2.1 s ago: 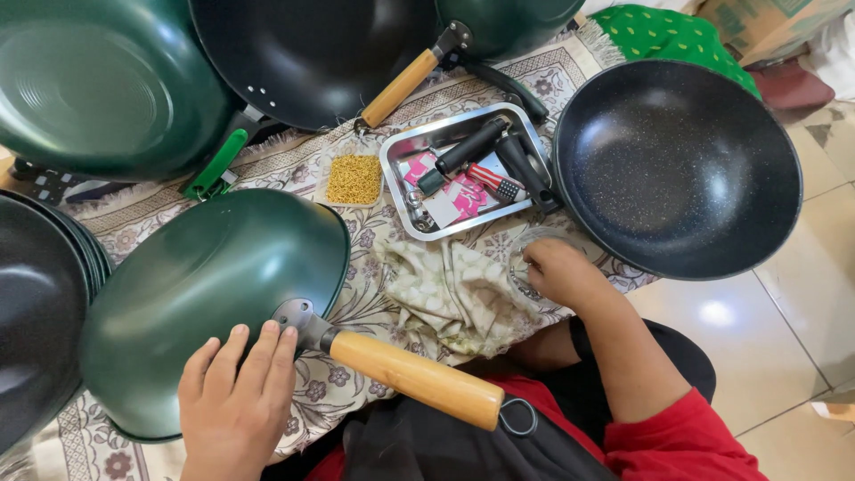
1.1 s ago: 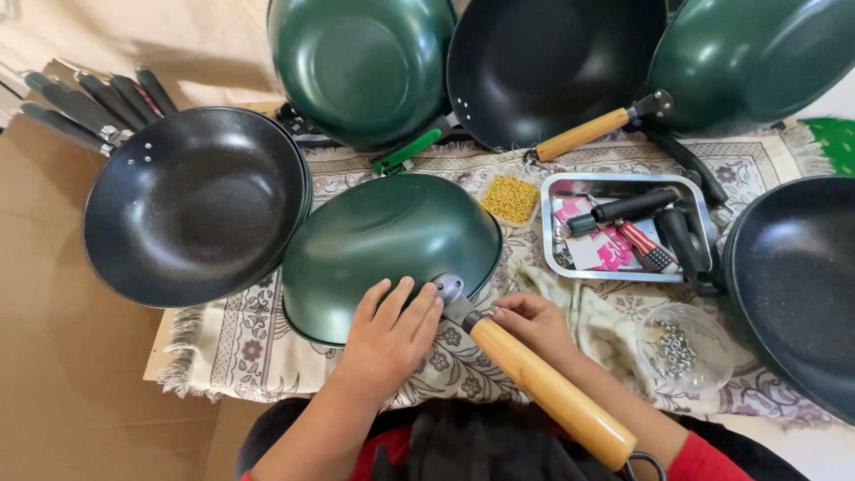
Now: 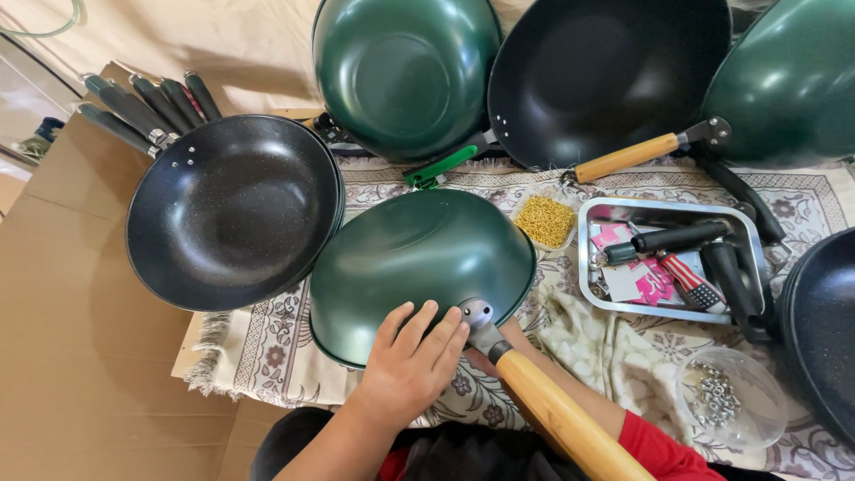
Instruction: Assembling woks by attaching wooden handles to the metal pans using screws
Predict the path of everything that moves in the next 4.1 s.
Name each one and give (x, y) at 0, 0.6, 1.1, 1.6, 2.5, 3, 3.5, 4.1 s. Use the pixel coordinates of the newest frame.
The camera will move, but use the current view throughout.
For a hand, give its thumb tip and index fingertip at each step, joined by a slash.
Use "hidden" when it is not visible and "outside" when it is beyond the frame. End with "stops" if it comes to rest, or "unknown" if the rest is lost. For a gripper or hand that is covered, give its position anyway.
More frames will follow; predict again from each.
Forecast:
green wok pan: (421, 271) (423, 274) (422, 274) (419, 285) (420, 297) stops
wooden handle with metal bracket: (558, 408) (560, 416) (559, 417) (563, 433) (565, 447) (558, 450) (558, 455) (558, 457)
left hand: (455, 341)/(464, 330) (459, 343)/(465, 334) (458, 342)/(465, 333) (463, 356)/(464, 343) (470, 420)/(459, 377) (473, 358)/(453, 332) (473, 362)/(447, 333) (471, 362)/(452, 327)
right hand: (504, 317)/(491, 301) (523, 338)/(502, 321) (489, 334)/(462, 317) (509, 326)/(471, 314) (484, 331)/(466, 360) (492, 334)/(480, 356) (512, 359)/(519, 373) (507, 360)/(485, 347)

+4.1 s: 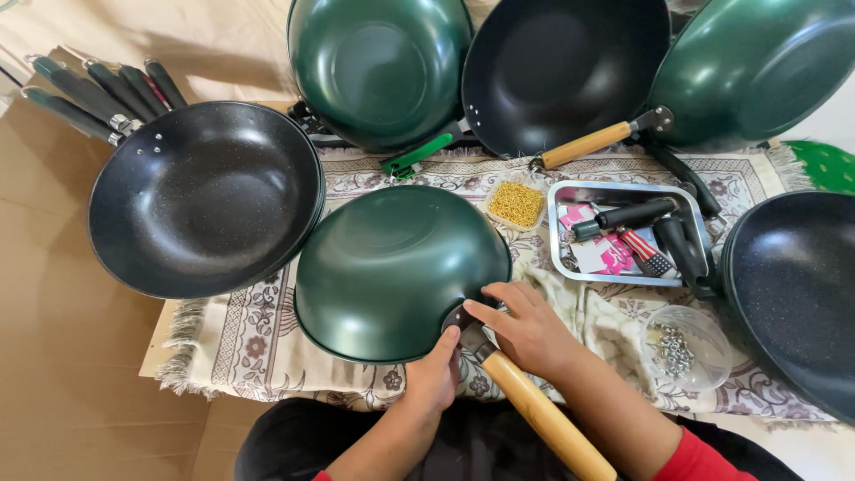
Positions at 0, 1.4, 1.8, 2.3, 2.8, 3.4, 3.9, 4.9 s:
wooden handle with metal bracket: (540, 409) (547, 391) (527, 395) (508, 403) (496, 406) (497, 407) (499, 408) (534, 403)
left hand: (455, 329)/(434, 300) (454, 314)/(441, 301) (435, 315)/(418, 299) (431, 317)/(405, 290) (422, 319)/(406, 297) (421, 319)/(404, 295) (420, 322)/(413, 303) (446, 318)/(428, 297)
right hand: (492, 318)/(472, 306) (511, 380)/(511, 342) (532, 371)/(516, 342) (714, 333)/(713, 316) (686, 338)/(674, 326) (665, 352)/(653, 338) (659, 346)/(647, 330) (650, 338)/(660, 341)

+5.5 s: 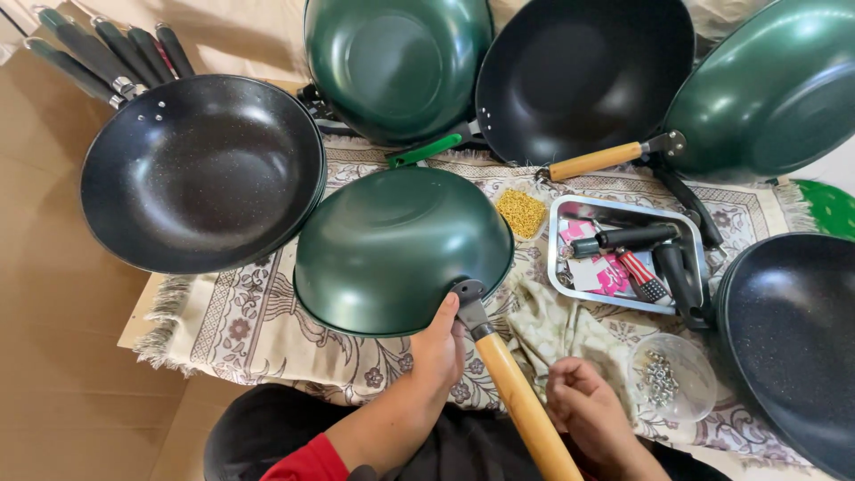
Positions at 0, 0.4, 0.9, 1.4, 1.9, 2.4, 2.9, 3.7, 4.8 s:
wooden handle with metal bracket: (522, 398) (530, 394) (554, 375) (558, 366) (563, 367) (557, 357) (550, 371) (537, 384) (541, 390)
left hand: (451, 298)/(426, 276) (457, 293)/(433, 276) (446, 294)/(422, 277) (447, 293)/(423, 276) (467, 302)/(448, 280) (476, 286)/(463, 276) (468, 292)/(447, 278) (465, 297)/(446, 283) (467, 298)/(456, 286)
right hand: (551, 392)/(551, 367) (513, 431)/(530, 377) (549, 397)/(554, 351) (553, 391)/(551, 346) (557, 389)/(556, 346) (550, 383)/(551, 339) (580, 365)/(572, 363) (556, 326)/(553, 321) (463, 296)/(459, 296)

